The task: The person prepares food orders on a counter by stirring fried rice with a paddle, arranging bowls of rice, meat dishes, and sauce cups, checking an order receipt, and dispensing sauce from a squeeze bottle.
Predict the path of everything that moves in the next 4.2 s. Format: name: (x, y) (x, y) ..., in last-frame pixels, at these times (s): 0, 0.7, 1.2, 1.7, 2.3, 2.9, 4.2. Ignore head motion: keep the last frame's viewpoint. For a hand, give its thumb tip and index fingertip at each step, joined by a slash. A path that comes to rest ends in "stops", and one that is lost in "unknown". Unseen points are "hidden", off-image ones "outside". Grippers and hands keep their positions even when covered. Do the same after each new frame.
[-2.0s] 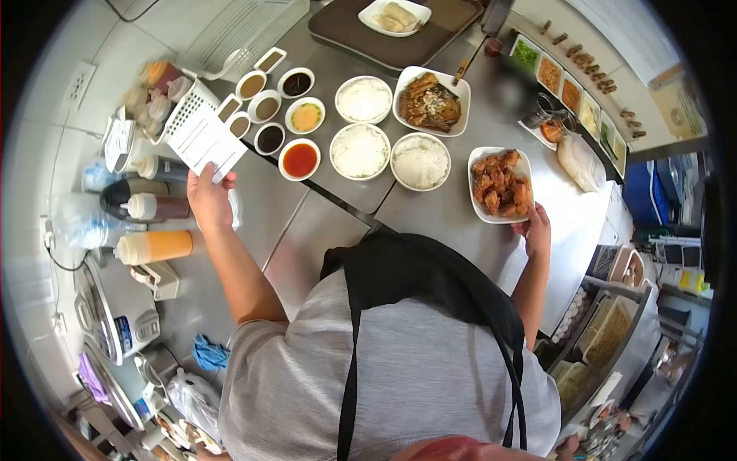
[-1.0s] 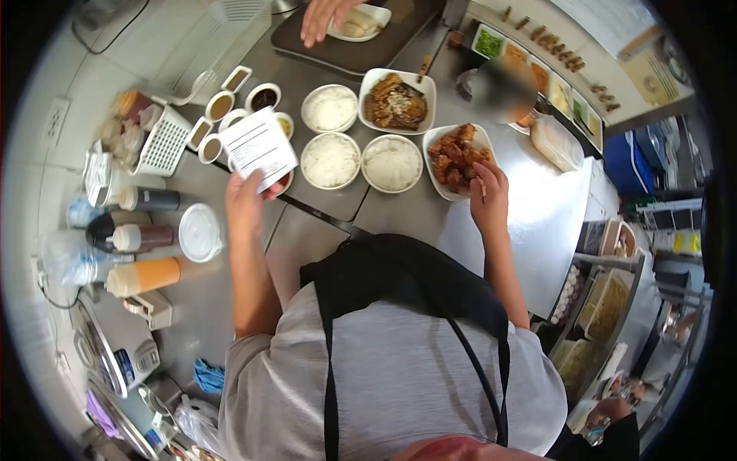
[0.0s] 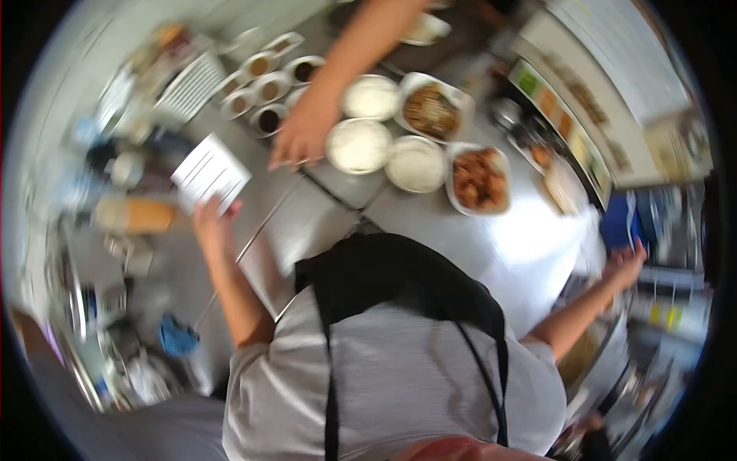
white paper order receipt: (212, 174) (286, 134) (391, 188) (333, 215) (284, 209) stops
left hand: (214, 196)/(214, 188) (290, 158)/(282, 143) (392, 214)/(388, 201) (341, 241)/(341, 224) (283, 232)/(264, 213) (286, 231)/(273, 211) (291, 234)/(274, 212)
right hand: (642, 249)/(637, 238) (540, 300)/(538, 305) (586, 259)/(582, 256) (539, 245)/(547, 219) (309, 211)/(302, 191) (305, 196)/(299, 197) (309, 211)/(302, 210)

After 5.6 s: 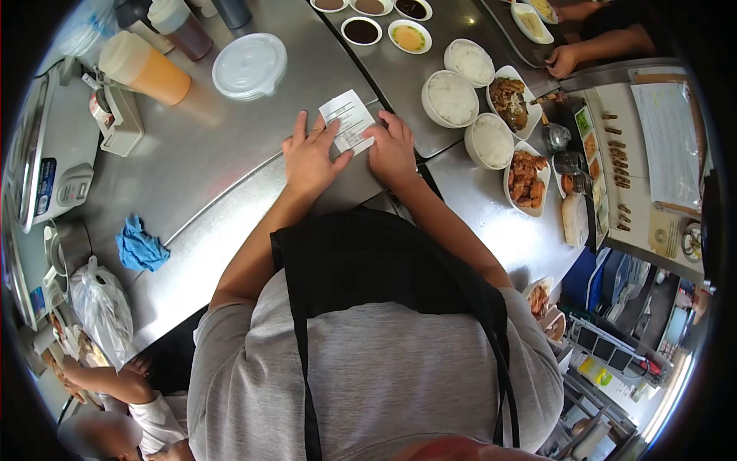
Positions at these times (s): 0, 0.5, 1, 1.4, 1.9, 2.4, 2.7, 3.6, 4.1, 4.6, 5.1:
white dish of sliced roast chicken: (538, 298) (538, 298) (538, 298) (538, 298) (538, 298) (538, 298) (538, 298) (538, 298) (523, 269) (509, 248) (516, 220)
left hand: (346, 154)/(336, 123) (346, 154)/(338, 122) (348, 154)/(340, 123) (347, 154)/(339, 124) (348, 155)/(337, 124) (347, 155)/(336, 123) (347, 155)/(337, 123) (345, 149)/(341, 123) (348, 138)/(344, 120) stops
right hand: (377, 143)/(369, 135) (377, 142)/(371, 136) (378, 144)/(372, 139) (376, 143)/(371, 137) (380, 141)/(371, 135) (371, 146)/(363, 137) (387, 134)/(379, 128) (556, 218)/(560, 207) (545, 282)/(536, 279) (521, 273)/(518, 262) (522, 247)/(519, 240)

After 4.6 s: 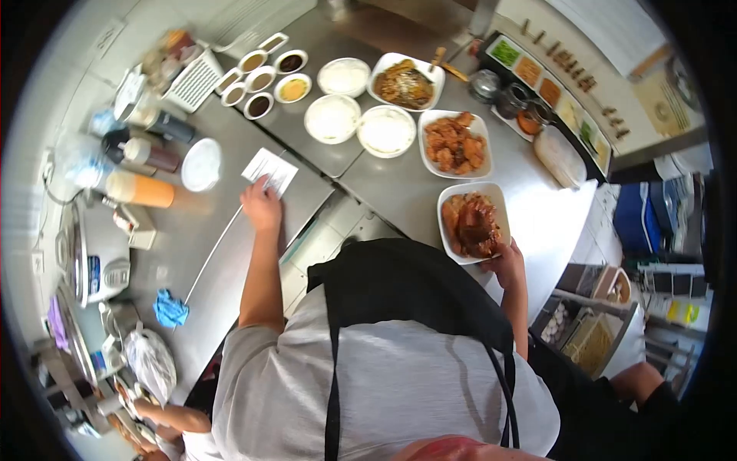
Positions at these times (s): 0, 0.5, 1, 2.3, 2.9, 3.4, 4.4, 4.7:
white paper order receipt: (269, 173) (271, 175) (218, 153) (112, 76) (125, 78) hidden hidden hidden
white dish of sliced roast chicken: (473, 222) (460, 190) (449, 177) stops
squeeze bottle of dark sauce: (165, 123) (165, 123) (165, 123) (165, 123) (165, 123) (175, 127) (392, 176) (419, 187)
left hand: (269, 189)/(266, 177) (266, 192)/(262, 178) (207, 160)/(203, 144) (99, 77)/(100, 80) (121, 80)/(114, 91) (170, 108)/(149, 121) (382, 197)/(389, 155) (409, 205)/(415, 174)
right hand: (498, 244)/(494, 234) (483, 215)/(480, 209) (489, 204)/(464, 208) (493, 229)/(480, 228) (492, 224)/(480, 225) (491, 227)/(477, 225) (529, 244)/(518, 238) (531, 244)/(519, 238)

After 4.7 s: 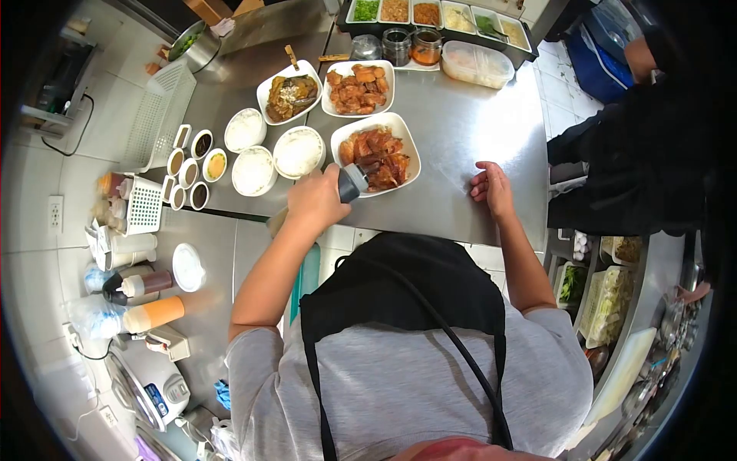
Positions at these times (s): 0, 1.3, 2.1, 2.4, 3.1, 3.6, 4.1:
squeeze bottle of dark sauce: (341, 186) (322, 163) (304, 198) (170, 235) (145, 255) stops
left hand: (342, 207)/(332, 177) (324, 184)/(310, 162) (323, 209)/(292, 171) (173, 232)/(156, 220) (138, 247)/(132, 259) (165, 286)/(161, 288) (250, 302)/(236, 305)
right hand: (491, 163)/(478, 165) (493, 162)/(478, 165) (488, 164)/(478, 163) (496, 162)/(486, 161) (471, 179)/(469, 173) (374, 61)/(377, 62) (329, 51)/(334, 51)

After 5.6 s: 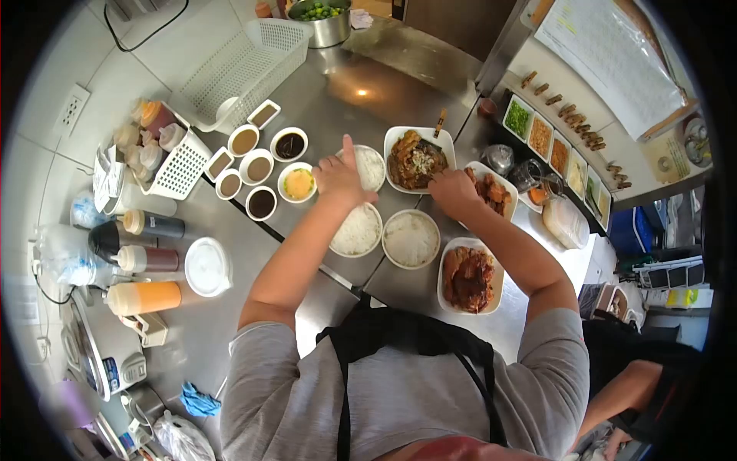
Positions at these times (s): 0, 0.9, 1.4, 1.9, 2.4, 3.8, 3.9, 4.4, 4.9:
white dish of fried chicken pieces: (493, 191) (493, 191) (493, 191) (493, 191) (493, 191) (427, 102) (423, 91) (417, 80) (417, 80)
white dish of sliced roast chicken: (470, 278) (470, 278) (470, 278) (470, 278) (470, 278) (467, 270) (459, 261) (409, 142) (398, 126)
white dish of braised food with a clothespin: (418, 159) (365, 56) stops
bowl of white rice: (365, 168) (314, 69) stops
bowl of white rice: (356, 230) (356, 230) (351, 226) (346, 126) (316, 101) (308, 102) stops
bowl of white rice: (411, 239) (411, 239) (409, 239) (393, 159) (361, 88) (352, 85) stops
left hand: (371, 198)/(340, 139) (327, 96)/(305, 76) (334, 245)/(333, 235) (338, 145)/(344, 146) (315, 115)/(324, 117) (406, 112)/(404, 115) (399, 101)/(398, 106) (317, 166)/(323, 161) (173, 294)/(171, 285)
right hand: (439, 190)/(440, 191) (376, 113)/(376, 113) (406, 215)/(399, 217) (412, 145)/(412, 149) (384, 97)/(378, 100) (493, 294)/(488, 272) (487, 286)/(482, 263) (432, 167)/(431, 158) (428, 180)/(424, 173)

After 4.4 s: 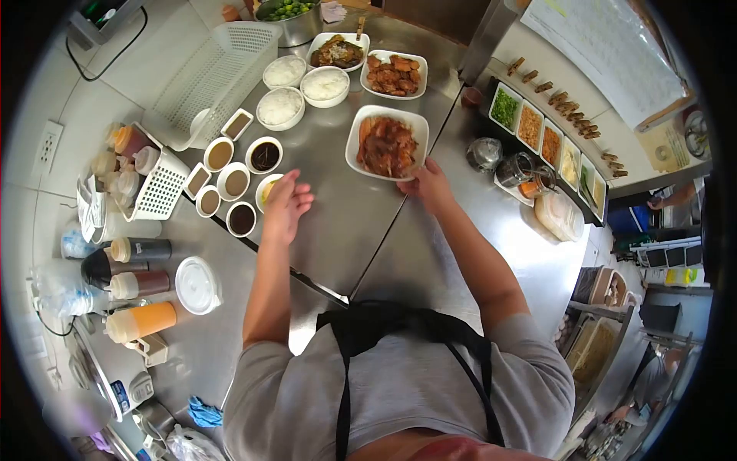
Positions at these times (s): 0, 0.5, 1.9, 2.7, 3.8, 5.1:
white dish of sliced roast chicken: (387, 144) (375, 126) stops
blue cleaning cloth: (205, 413) (205, 413) (294, 293) (432, 253) (438, 247) (433, 242)
left hand: (290, 181)/(296, 173) (166, 321)/(163, 311) (292, 321)/(285, 317) (339, 220)/(338, 203) (330, 258)/(331, 251) outside
right hand: (413, 169)/(413, 158) (410, 183)/(405, 175) (432, 253)/(429, 249) (474, 253)/(471, 251) stops

